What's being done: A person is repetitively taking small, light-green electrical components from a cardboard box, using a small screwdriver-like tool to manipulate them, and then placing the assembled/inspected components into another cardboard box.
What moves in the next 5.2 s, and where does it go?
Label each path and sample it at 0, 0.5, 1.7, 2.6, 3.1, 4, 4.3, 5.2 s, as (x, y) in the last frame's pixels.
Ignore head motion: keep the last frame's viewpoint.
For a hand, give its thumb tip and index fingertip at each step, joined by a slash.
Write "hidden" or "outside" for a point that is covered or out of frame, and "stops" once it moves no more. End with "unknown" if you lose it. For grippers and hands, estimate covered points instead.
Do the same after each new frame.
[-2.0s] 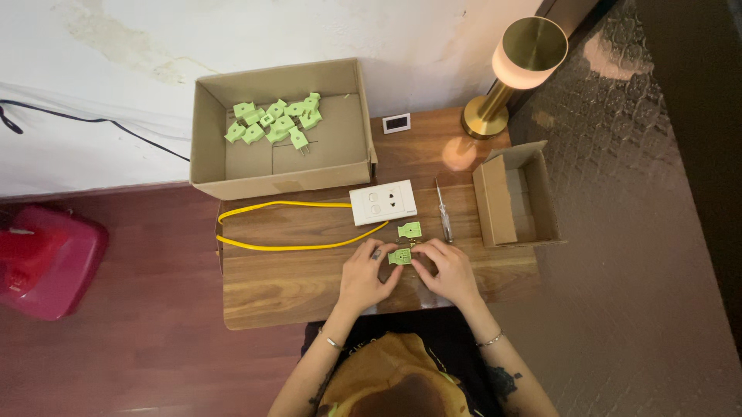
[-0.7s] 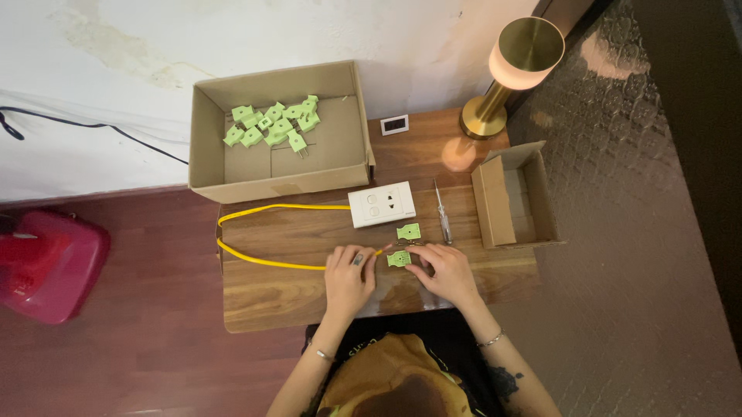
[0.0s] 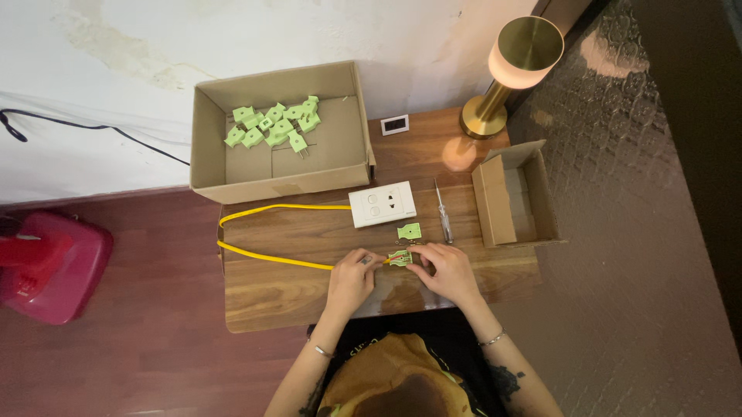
right hand: (410, 268)/(408, 253) (410, 267)/(408, 253) (410, 265)/(409, 250) (424, 251)/(422, 248) (416, 258)/(414, 259) (420, 253)/(415, 250) (423, 247)/(420, 243) (419, 254)/(415, 252)

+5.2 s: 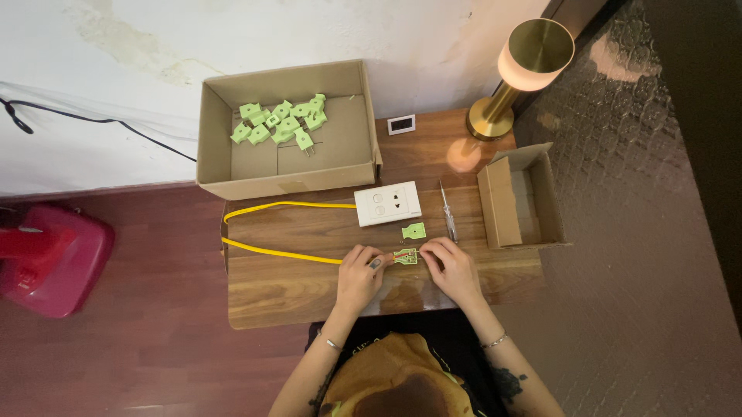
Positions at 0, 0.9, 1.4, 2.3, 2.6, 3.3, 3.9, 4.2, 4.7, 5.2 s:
light-green plug cover half: (414, 231) (414, 231) (414, 231) (413, 231) (410, 232) (421, 236) (421, 235) (416, 243) (407, 256) (406, 257)
right hand: (423, 254)/(419, 252) (419, 257)/(417, 254) (417, 261)/(416, 257) (427, 246)/(416, 239) (421, 243)/(413, 233) (432, 239)/(424, 233) (425, 245)/(422, 229) (418, 255)/(414, 237) (411, 267)/(407, 249) (409, 267)/(407, 250)

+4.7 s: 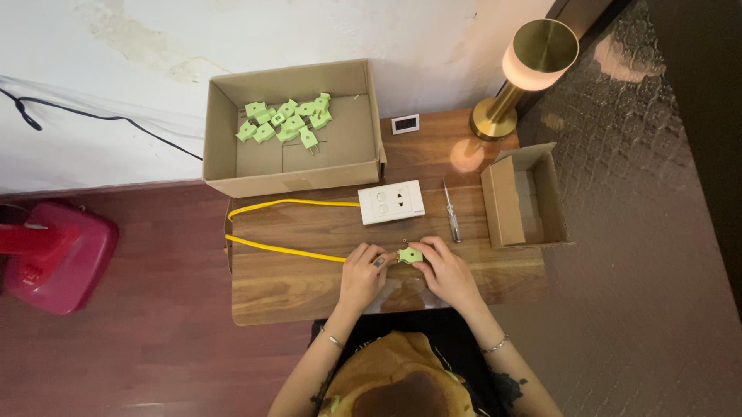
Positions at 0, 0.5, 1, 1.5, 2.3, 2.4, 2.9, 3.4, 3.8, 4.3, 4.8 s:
left hand: (390, 258)/(392, 260) (393, 257)/(391, 261) (393, 259)/(394, 258) (408, 262)/(405, 252) (405, 262)/(405, 260) (405, 262)/(406, 261) (404, 264)/(404, 264) (403, 259)/(406, 250) (401, 252)/(404, 244) (393, 248)/(393, 245) (395, 250)/(394, 247)
right hand: (415, 265)/(410, 247) (413, 266)/(410, 249) (411, 265)/(409, 250) (414, 266)/(411, 253) (417, 264)/(416, 260) (417, 264)/(417, 261) (415, 264)/(414, 254) stops

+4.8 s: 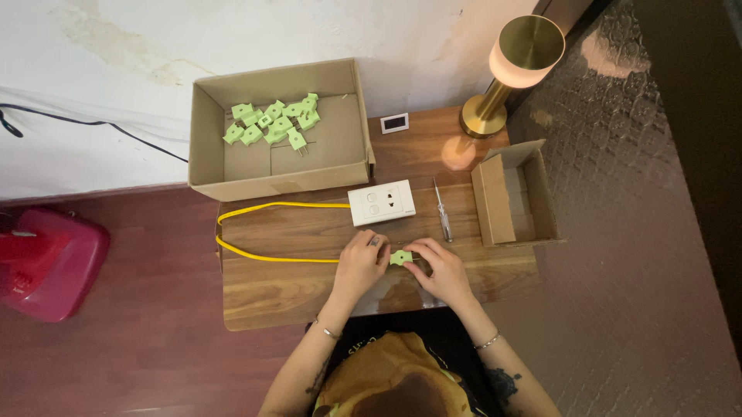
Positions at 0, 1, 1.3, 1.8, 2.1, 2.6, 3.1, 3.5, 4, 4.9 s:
light-green plug base half: (401, 258) (405, 256) (406, 256) (405, 257) (406, 257) (404, 256) (404, 259) (401, 255) (397, 233) (399, 235)
light-green plug cover half: (401, 257) (405, 255) (406, 255) (405, 256) (406, 256) (404, 256) (404, 259) (402, 257) (397, 232) (399, 234)
left hand: (386, 250)/(385, 247) (399, 266)/(400, 258) (399, 268)/(399, 259) (398, 265)/(401, 256) (397, 267)/(403, 257) (391, 268)/(395, 266) (390, 269)/(397, 263) (397, 265)/(401, 255) (399, 241)/(397, 235) (399, 244)/(397, 237)
right hand: (406, 264)/(405, 251) (407, 265)/(406, 250) (407, 265)/(405, 250) (406, 264)/(405, 250) (406, 265)/(405, 251) (406, 265)/(405, 251) (405, 268)/(405, 250) (414, 258)/(412, 243) (409, 254)/(406, 249) (415, 239)/(412, 239)

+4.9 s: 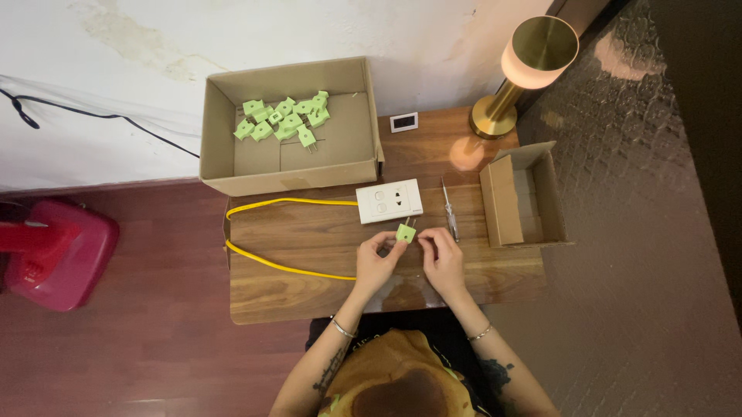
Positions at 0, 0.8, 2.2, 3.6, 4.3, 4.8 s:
right hand: (422, 238)/(419, 238) (413, 244)/(413, 244) (413, 244)/(416, 243) (414, 244)/(419, 236) (433, 239)/(433, 229) (443, 228)/(455, 220)

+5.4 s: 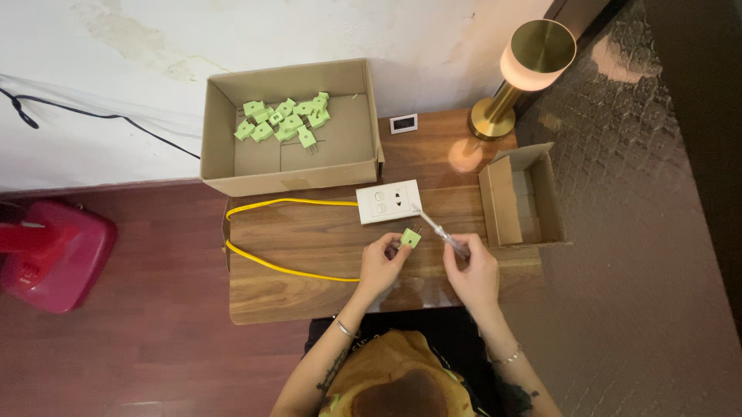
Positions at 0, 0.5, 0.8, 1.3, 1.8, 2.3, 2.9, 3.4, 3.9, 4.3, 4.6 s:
clear-handled tester screwdriver: (438, 229) (439, 255) stops
right hand: (446, 248)/(451, 240) (448, 267)/(448, 258) (446, 265)/(446, 258) (443, 265)/(443, 258) (442, 268)/(447, 248) (436, 266)/(439, 244) (435, 266)/(438, 244) (442, 260)/(445, 243) (440, 262)/(439, 243) (435, 264)/(438, 244) (441, 263)/(439, 244)

